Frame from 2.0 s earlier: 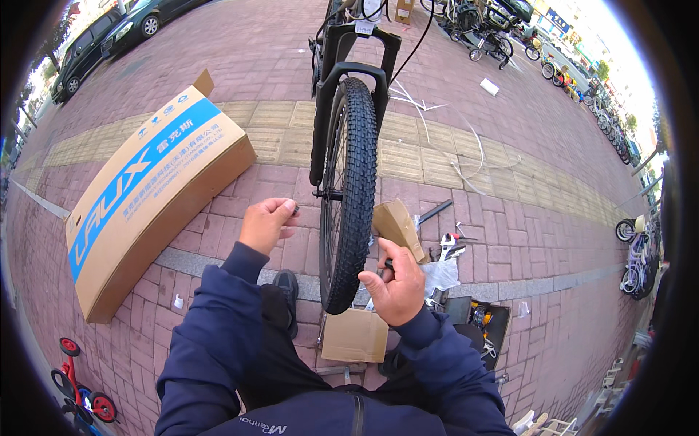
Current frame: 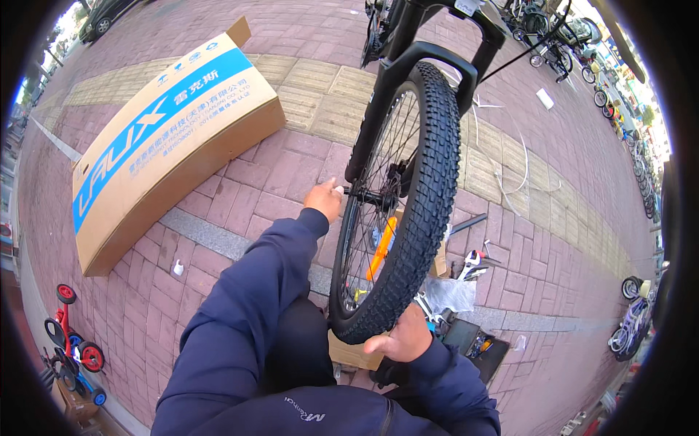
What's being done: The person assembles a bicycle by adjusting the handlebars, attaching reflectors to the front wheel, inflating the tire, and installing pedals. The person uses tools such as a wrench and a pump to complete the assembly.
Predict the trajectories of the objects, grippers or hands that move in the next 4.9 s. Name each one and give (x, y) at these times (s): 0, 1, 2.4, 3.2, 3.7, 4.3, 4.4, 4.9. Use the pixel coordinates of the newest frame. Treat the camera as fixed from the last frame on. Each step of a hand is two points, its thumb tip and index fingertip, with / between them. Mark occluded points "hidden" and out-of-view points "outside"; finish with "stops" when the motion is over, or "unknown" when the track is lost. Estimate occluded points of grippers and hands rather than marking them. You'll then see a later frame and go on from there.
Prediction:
black bicycle front wheel: (395, 202) (366, 194) (358, 206) (372, 202) (376, 202) (389, 217) (389, 220) (397, 197)
red-handled wrench: hidden (394, 286) (348, 285) (440, 243) (434, 240) (559, 243) (574, 244) (279, 230)
left hand: (338, 186)/(334, 179) (357, 270)/(337, 175) (374, 278)/(328, 171) (373, 272)/(349, 175) (379, 268)/(361, 170) (433, 302)/(406, 243) (439, 314)/(418, 255) (464, 330)/(474, 289)
right hand: (360, 348)/(377, 291) (383, 207)/(383, 199) (348, 293)/(353, 293) (405, 237)/(399, 234) (412, 233)/(404, 228) (532, 251)/(527, 229) (532, 260)/(534, 224) (344, 226)/(352, 225)

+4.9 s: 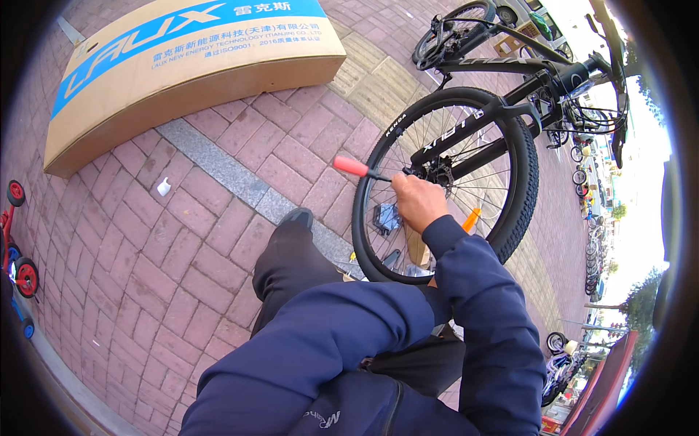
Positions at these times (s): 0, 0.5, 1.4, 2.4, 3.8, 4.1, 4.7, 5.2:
black bicycle front wheel: (446, 183) (446, 183) (468, 208) (456, 193) (456, 191) (456, 186) (440, 195) (443, 190)
red-handled wrench: (369, 172) (382, 153) hidden (407, 286) stops
yellow air inflator with blue hose: hidden hidden hidden hidden hidden hidden (321, 416) (302, 413)
left hand: (469, 302)/(484, 270) (474, 308)/(483, 279) (461, 271)/(461, 235) (384, 217)/(372, 233) (374, 247)/(372, 247) (366, 232)/(365, 236) (352, 190)/(349, 194) (316, 229)/(308, 235)
right hand: (403, 191)/(407, 192) (416, 181)/(418, 184) (416, 294)/(418, 297) (477, 229)/(450, 225) (475, 246)/(442, 227) (428, 302)/(427, 278) (346, 408)/(338, 409) (307, 386)/(307, 393)

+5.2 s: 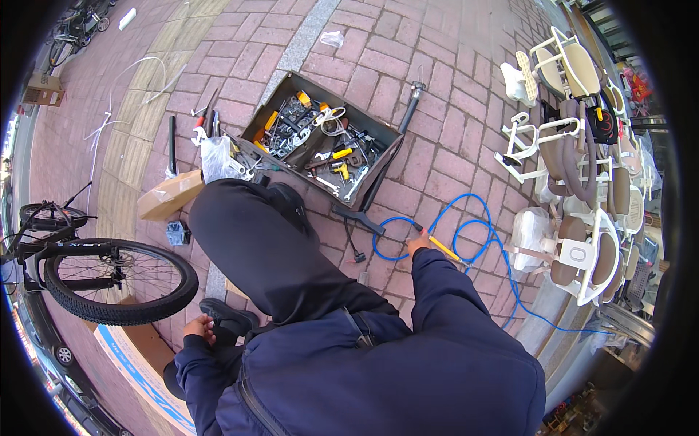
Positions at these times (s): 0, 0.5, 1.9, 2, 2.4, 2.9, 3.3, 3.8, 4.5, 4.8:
black bicycle front wheel: (120, 280) (120, 280) (120, 280) (120, 280) (120, 280) (120, 280) (121, 232) (114, 243) stops
yellow air inflator with blue hose: (442, 247) (415, 230) (406, 81) (137, 37) (129, 298) (129, 250) (127, 223) (137, 229) (163, 234) (166, 235)
left hand: (201, 313)/(208, 318) (217, 294)/(222, 299) (193, 273)/(197, 262) (189, 275)/(193, 257) (119, 292)/(117, 264) (160, 303)/(159, 298) (189, 269)/(195, 264) (177, 271)/(184, 268) stops
right hand: (406, 239)/(420, 233) (414, 226)/(420, 230) (508, 144)/(485, 126) (442, 174)/(397, 144) (170, 193)/(157, 202) (147, 240)/(152, 230) (147, 218)/(154, 221) (166, 219)/(165, 219) (185, 210)/(178, 215) (186, 208)/(177, 214)

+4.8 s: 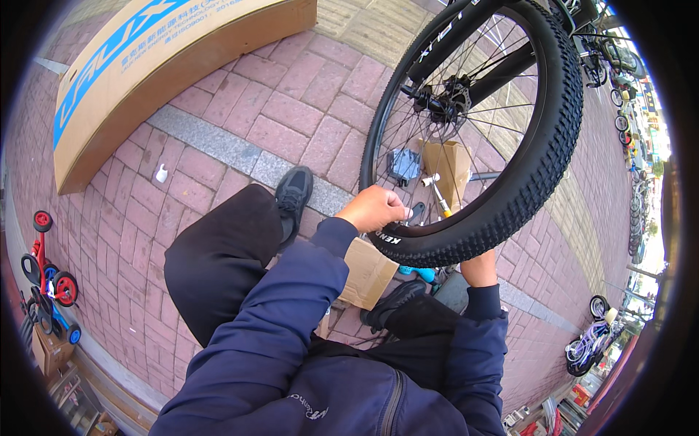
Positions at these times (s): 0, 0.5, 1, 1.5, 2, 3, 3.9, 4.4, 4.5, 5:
yellow air inflator with blue hose: (446, 209) (440, 216) (438, 214) (426, 221) stops
left hand: (402, 214)/(401, 215) (405, 217)/(400, 220) (404, 204)/(399, 210) (406, 199)/(406, 206) (368, 198)/(365, 211) (380, 221)/(386, 242) (378, 221)/(386, 237) stops
right hand: (460, 247)/(456, 228) (463, 254)/(459, 245) (459, 254)/(461, 257) (452, 250)/(449, 238) (417, 212)/(412, 203) (418, 218)/(411, 206) (409, 213)/(418, 216) (407, 213)/(416, 218) (406, 213)/(415, 218) (408, 216)/(409, 215)

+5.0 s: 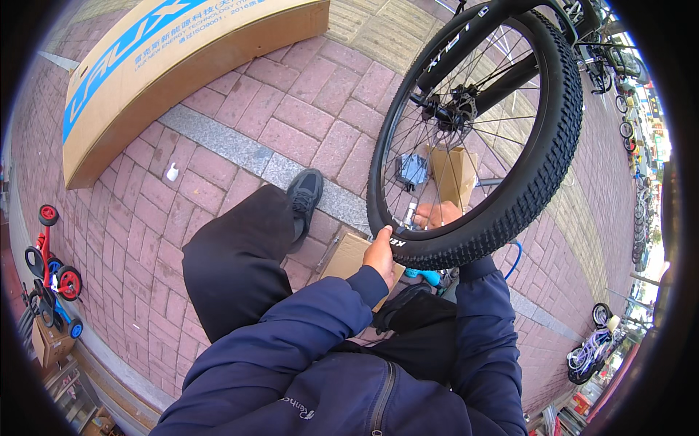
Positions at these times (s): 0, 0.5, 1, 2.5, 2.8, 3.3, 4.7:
black bicycle front wheel: (473, 136) (469, 129) (478, 135) (475, 131) (475, 134) (477, 133) (488, 131)
yellow air inflator with blue hose: (433, 223) (472, 220) (470, 247) (433, 221) (430, 220) (427, 221) (481, 257)
left hand: (387, 222)/(395, 237) (396, 217)/(379, 218) (442, 246)/(434, 212) (420, 277)/(403, 260) (425, 272)/(407, 258) (425, 270)/(406, 256) (450, 250)/(441, 218)
right hand: (415, 219)/(416, 219) (447, 205)/(449, 198) (445, 243)/(447, 230) (421, 215)/(428, 223) (423, 212)/(420, 222) (424, 214)/(426, 218) (460, 250)/(467, 245)

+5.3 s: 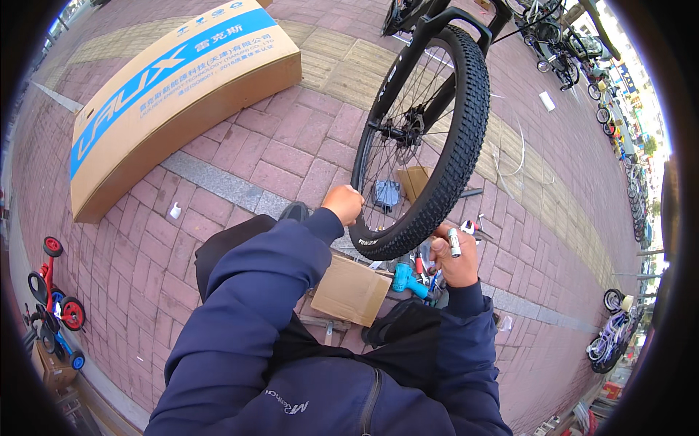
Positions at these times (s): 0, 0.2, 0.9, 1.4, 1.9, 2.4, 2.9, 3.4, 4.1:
yellow air inflator with blue hose: (453, 246) (451, 250) (421, 250) (411, 256) (429, 250) (444, 256) (441, 258) (437, 259) (430, 255)
left hand: (369, 199)/(367, 204) (372, 210)/(375, 213) (403, 252)/(397, 219) (399, 251)/(405, 218) (365, 212)/(365, 203) (381, 210)/(375, 219) (381, 226)/(380, 224) (384, 228)/(375, 230) (374, 211)/(371, 203)
right hand: (433, 239)/(428, 236) (431, 243)/(427, 245) (400, 247)/(412, 237) (392, 245)/(411, 242) (409, 245)/(420, 230) (420, 246)/(430, 248) (418, 249)/(429, 249) (415, 250)/(426, 252) (411, 247)/(424, 245)

